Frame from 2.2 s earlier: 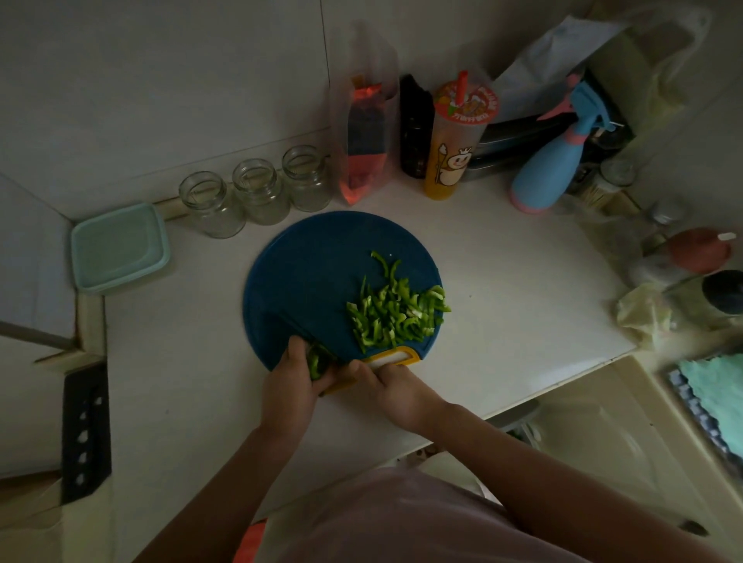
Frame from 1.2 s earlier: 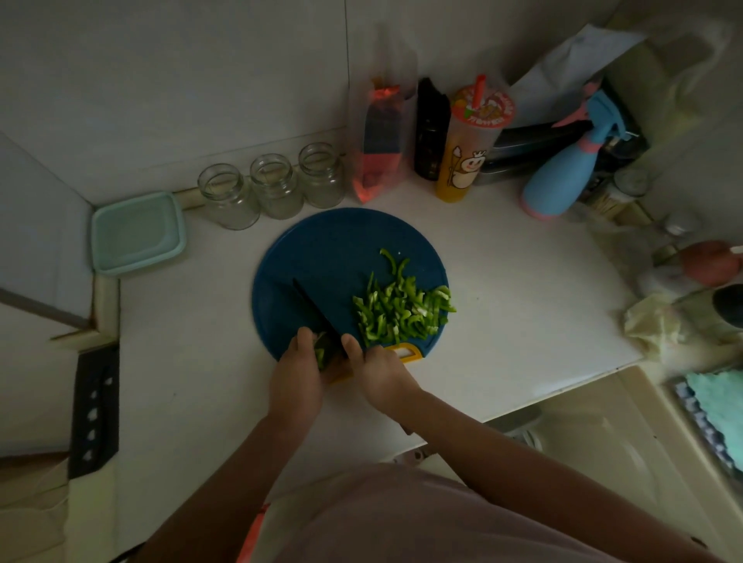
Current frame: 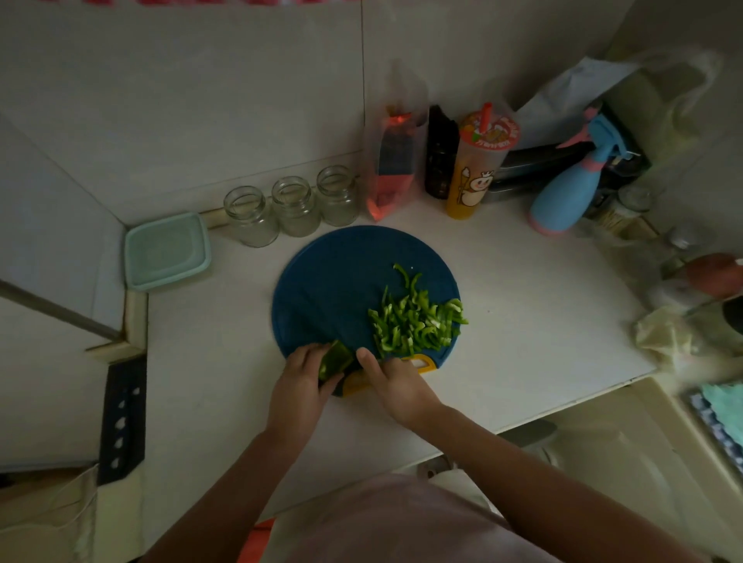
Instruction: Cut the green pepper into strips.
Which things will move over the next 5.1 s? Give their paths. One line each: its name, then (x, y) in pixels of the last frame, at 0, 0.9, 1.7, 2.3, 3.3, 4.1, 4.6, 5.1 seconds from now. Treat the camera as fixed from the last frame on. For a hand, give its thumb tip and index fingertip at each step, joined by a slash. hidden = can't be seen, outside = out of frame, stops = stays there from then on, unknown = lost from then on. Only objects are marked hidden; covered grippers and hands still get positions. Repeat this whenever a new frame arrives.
black kitchen knife: (351, 352) (347, 353) (339, 349) (358, 336) (339, 349) (354, 330) (357, 334) (366, 328)
green pepper piece: (334, 360) (328, 360) (326, 358) (330, 352) (325, 357) (324, 351) (313, 355) (313, 356)
left hand: (341, 380)/(330, 350) (341, 368)/(324, 354) (342, 361)/(324, 355) (338, 363)/(327, 343) (337, 361)/(322, 355) (335, 356)/(320, 344) (321, 363)/(308, 344) (323, 364)/(309, 345)
right hand: (359, 350)/(375, 389) (356, 358)/(376, 388) (347, 350)/(357, 376) (362, 331)/(383, 373) (345, 353)/(356, 386) (358, 328)/(363, 370) (348, 365)/(374, 363) (350, 337)/(374, 355)

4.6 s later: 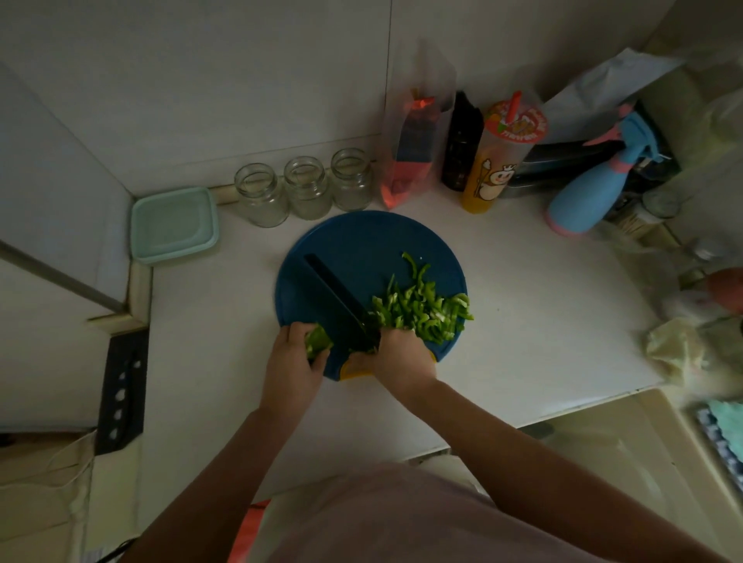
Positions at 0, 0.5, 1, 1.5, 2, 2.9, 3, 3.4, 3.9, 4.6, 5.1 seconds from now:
black kitchen knife: (363, 324) (373, 319) (334, 352) (330, 354) (329, 348) (313, 324) (317, 327) (351, 325) (354, 339) (341, 343) (347, 344)
green pepper piece: (317, 341) (317, 342) (313, 345) (311, 346) (314, 346) (310, 341) (312, 344) (316, 341) (337, 336) stops
left hand: (325, 350)/(313, 330) (327, 352)/(314, 331) (323, 351)/(310, 338) (320, 353)/(306, 343) (317, 367)/(306, 357) (309, 361)/(309, 359) (315, 353)/(311, 354) (326, 347)/(311, 322) (334, 328)/(326, 323) (332, 330)/(318, 333) (337, 325)/(318, 333)
right hand: (352, 354)/(379, 354) (356, 326)/(380, 347) (340, 358)/(352, 385) (338, 361)/(349, 392) (353, 360)/(349, 354) (315, 334)/(328, 365) (321, 337)/(331, 369) (358, 333)/(357, 365) (360, 342)/(372, 379) (350, 352)/(360, 386) (353, 354)/(364, 385)

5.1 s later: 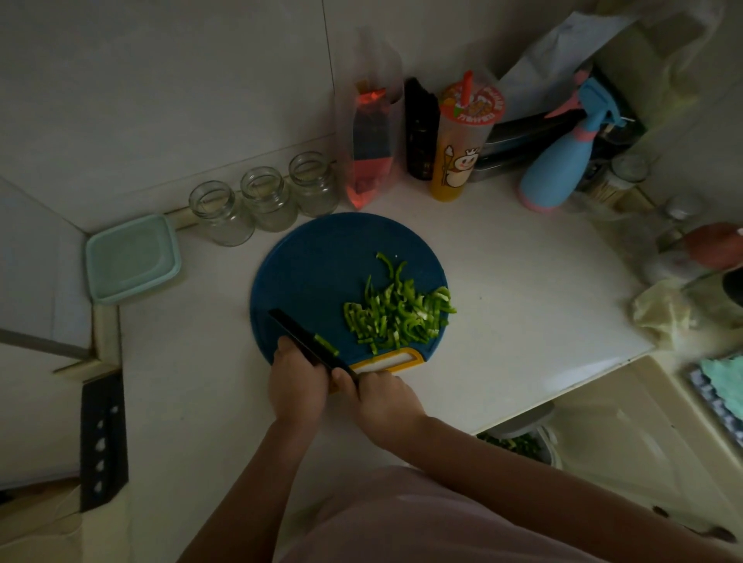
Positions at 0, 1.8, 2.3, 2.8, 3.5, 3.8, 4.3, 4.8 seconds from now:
black kitchen knife: (327, 359) (333, 354) (326, 360) (324, 356) (314, 348) (323, 350) (335, 350) (321, 356)
green pepper piece: (322, 347) (320, 353) (318, 353) (316, 353) (315, 350) (293, 348) (308, 347) (306, 346)
left hand: (316, 339)/(299, 349) (314, 349)/(308, 355) (319, 350)/(309, 352) (317, 355)/(309, 348) (316, 352)/(310, 359) (290, 342)/(281, 339) (307, 345)/(309, 359) (302, 359)/(308, 356)
right hand: (334, 369)/(352, 397) (337, 358)/(358, 394) (336, 362)/(357, 389) (337, 357)/(353, 376) (322, 354)/(343, 372) (358, 358)/(352, 319) (368, 429)/(358, 354) (329, 362)/(342, 363)

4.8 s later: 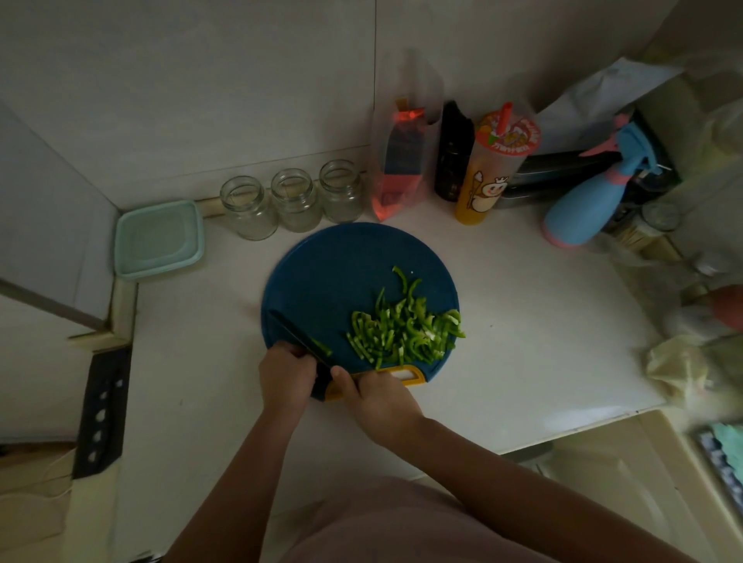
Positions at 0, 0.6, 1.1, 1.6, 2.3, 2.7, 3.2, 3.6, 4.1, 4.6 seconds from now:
black kitchen knife: (325, 361) (325, 361) (323, 357) (304, 335) (330, 364) (325, 364) (321, 353) (304, 345) (338, 354) (321, 370)
green pepper piece: (312, 348) (316, 345) (313, 347) (301, 352) (319, 353) (318, 352) (316, 350) (305, 357) (315, 370) (316, 361)
left hand: (306, 361)/(313, 358) (305, 357)/(312, 361) (309, 357)/(311, 358) (303, 346)/(304, 363) (313, 358)/(315, 362) (311, 360)/(316, 366) (312, 361)/(315, 358) (311, 361)/(314, 365) (315, 357)/(315, 355) (307, 369)/(315, 373)
right hand: (332, 368)/(344, 371) (333, 366)/(350, 394) (351, 361)/(356, 341) (313, 341)/(326, 362) (339, 362)/(347, 395) (341, 368)/(344, 392) (330, 351)/(351, 389) (314, 347)/(340, 375) (367, 381)/(371, 340) (338, 416)/(349, 375)

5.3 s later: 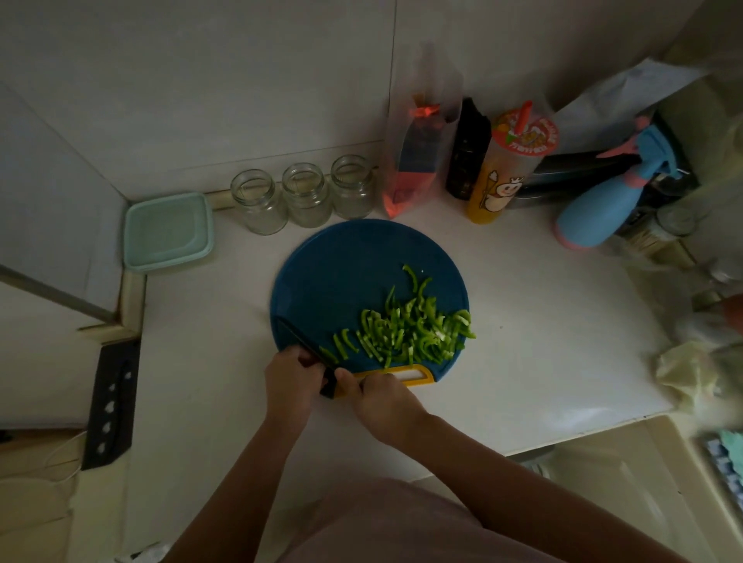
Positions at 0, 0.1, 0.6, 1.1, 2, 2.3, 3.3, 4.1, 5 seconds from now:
black kitchen knife: (329, 364) (330, 361) (316, 352) (338, 355) (330, 354) (318, 356) (341, 367) (328, 355) (343, 363)
left hand: (317, 365)/(319, 366) (318, 363)/(322, 364) (313, 366)/(314, 377) (328, 363)/(326, 367) (325, 365)/(325, 381) (314, 371)/(317, 380) (329, 361)/(333, 363) (323, 367)/(327, 367) (328, 358)/(330, 357)
right hand: (347, 375)/(346, 384) (368, 383)/(372, 345) (324, 359)/(345, 384) (370, 387)/(369, 333) (356, 381)/(347, 337) (325, 368)/(339, 389) (349, 374)/(362, 408) (338, 362)/(348, 386) (353, 363)/(368, 401)

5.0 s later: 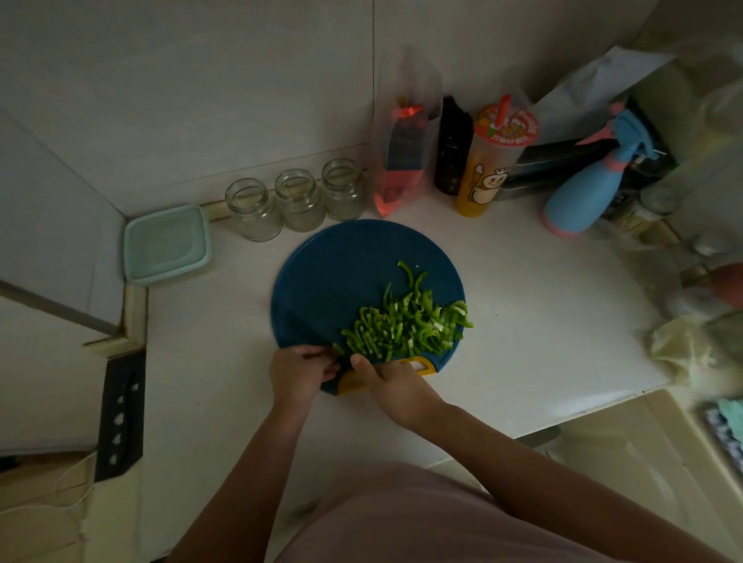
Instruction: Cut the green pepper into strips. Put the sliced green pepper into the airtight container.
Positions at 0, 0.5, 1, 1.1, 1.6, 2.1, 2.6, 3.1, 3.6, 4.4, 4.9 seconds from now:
black kitchen knife: (345, 358) (338, 360) (338, 357) (333, 355) (346, 347) (341, 361) (340, 356) (347, 340) (399, 320) (522, 273) (518, 294)
left hand: (330, 356)/(332, 355) (328, 359)/(331, 360) (330, 359)/(334, 358) (327, 360)/(331, 360) (335, 351)/(335, 355) (330, 361)/(333, 361) (326, 358)/(336, 360) (329, 351)/(339, 351) (311, 300)/(322, 327) (314, 332)/(323, 317) (233, 287)/(223, 257)
right hand: (355, 357)/(371, 393) (348, 364)/(359, 370) (349, 362)/(355, 375) (338, 355)/(358, 389) (353, 345)/(374, 383) (365, 356)/(363, 369) (355, 355)/(371, 392) (353, 336)/(369, 376) (391, 334)/(426, 355) (515, 286)/(530, 293) (426, 243)/(450, 268)

